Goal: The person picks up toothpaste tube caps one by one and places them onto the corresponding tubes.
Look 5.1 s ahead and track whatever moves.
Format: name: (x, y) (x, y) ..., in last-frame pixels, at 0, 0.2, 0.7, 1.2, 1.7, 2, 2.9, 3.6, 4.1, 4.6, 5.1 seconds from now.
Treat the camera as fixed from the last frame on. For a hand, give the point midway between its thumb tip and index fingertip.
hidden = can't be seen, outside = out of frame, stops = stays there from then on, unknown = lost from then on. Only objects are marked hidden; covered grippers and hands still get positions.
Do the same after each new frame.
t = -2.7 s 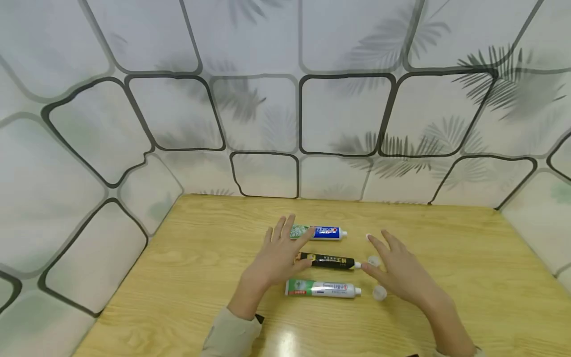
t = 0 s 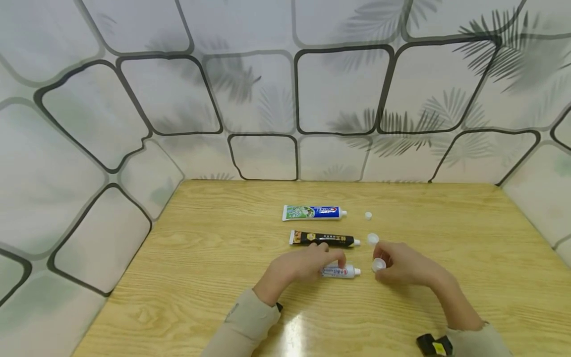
white and green toothpaste tube: (327, 271) (326, 271) (326, 265) (323, 255) (322, 252) (319, 254) (314, 240) (316, 247) (317, 250) stops
white toothpaste cap: (379, 265) (381, 263) (383, 258) (380, 247) (375, 243) (372, 244) (369, 243) (366, 244) (362, 246) (358, 250) (361, 244)
left hand: (327, 269) (328, 270) (332, 262) (330, 252) (329, 247) (326, 248) (321, 240) (322, 245) stops
right hand: (374, 269) (375, 267) (377, 259) (374, 249) (370, 246) (367, 248) (365, 245) (363, 248) (359, 250) (359, 251) (358, 244)

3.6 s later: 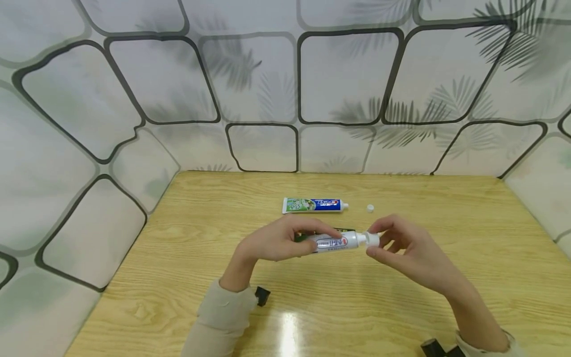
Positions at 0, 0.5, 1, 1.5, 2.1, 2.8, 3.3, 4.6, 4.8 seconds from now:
left hand: (327, 241) (328, 243) (327, 246) (329, 243) (329, 243) (330, 242) (338, 242) stops
right hand: (369, 243) (365, 246) (365, 247) (365, 240) (370, 239) (371, 238) (375, 234) (374, 232) (375, 228)

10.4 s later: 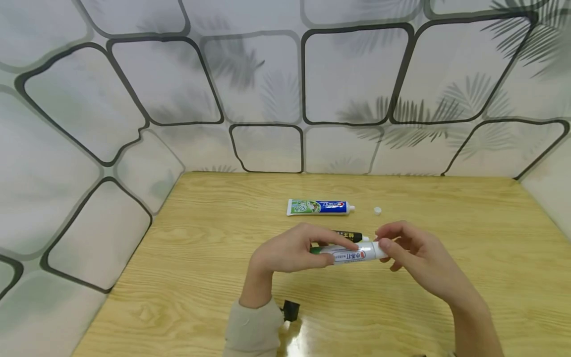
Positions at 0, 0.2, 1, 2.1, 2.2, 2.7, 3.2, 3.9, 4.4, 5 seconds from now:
white and green toothpaste tube: (334, 254) (334, 254) (333, 253) (335, 253) (335, 252) (334, 248) (340, 241) (345, 236) (349, 239) (343, 243)
white toothpaste cap: (379, 249) (379, 248) (380, 247) (380, 247) (380, 244) (383, 236) (394, 226) (402, 221) (402, 226) (394, 234)
left hand: (346, 254) (346, 253) (344, 252) (346, 254) (346, 253) (339, 250) (337, 242) (336, 242) (340, 248) (335, 251)
right hand: (378, 241) (380, 245) (379, 247) (374, 246) (374, 244) (378, 233) (390, 222) (397, 216) (397, 224) (389, 228)

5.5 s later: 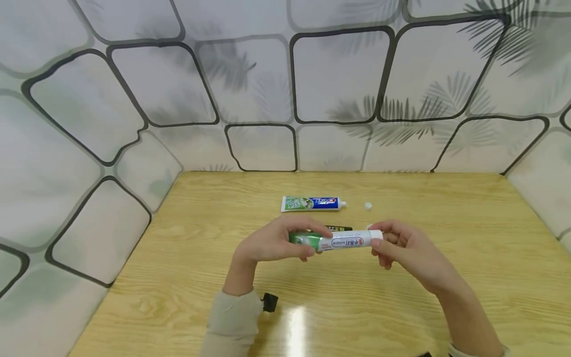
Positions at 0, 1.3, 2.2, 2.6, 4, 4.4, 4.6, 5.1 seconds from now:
white and green toothpaste tube: (328, 241) (328, 264) stops
white toothpaste cap: (377, 237) (367, 272) (366, 271) stops
black toothpaste tube: (334, 228) (334, 228) (334, 228) (334, 228) (334, 228) (334, 228) (319, 229) (317, 232)
left hand: (322, 245) (328, 265) (326, 266) (323, 264) (317, 242) (325, 222) (326, 225) (327, 231)
right hand: (369, 237) (361, 278) (361, 276) (359, 271) (379, 238) (377, 228) (376, 226) (369, 231)

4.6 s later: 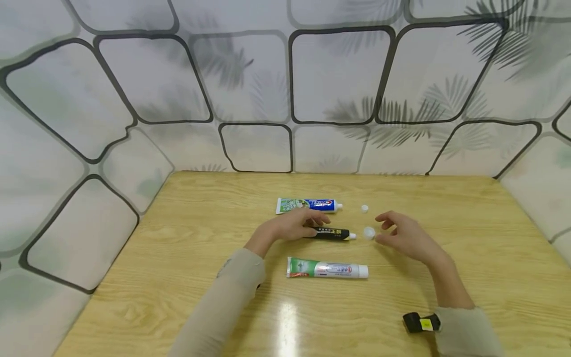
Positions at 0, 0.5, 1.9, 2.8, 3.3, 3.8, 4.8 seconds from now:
black toothpaste tube: (321, 233) (320, 235) (331, 224) (324, 228) (323, 231) (322, 234) (320, 238)
wide white toothpaste cap: (369, 233) (369, 233) (379, 218) (377, 216) (377, 218) (376, 222) (371, 232)
left hand: (323, 227) (324, 234) (337, 221) (327, 226) (324, 229) (322, 234) (321, 239)

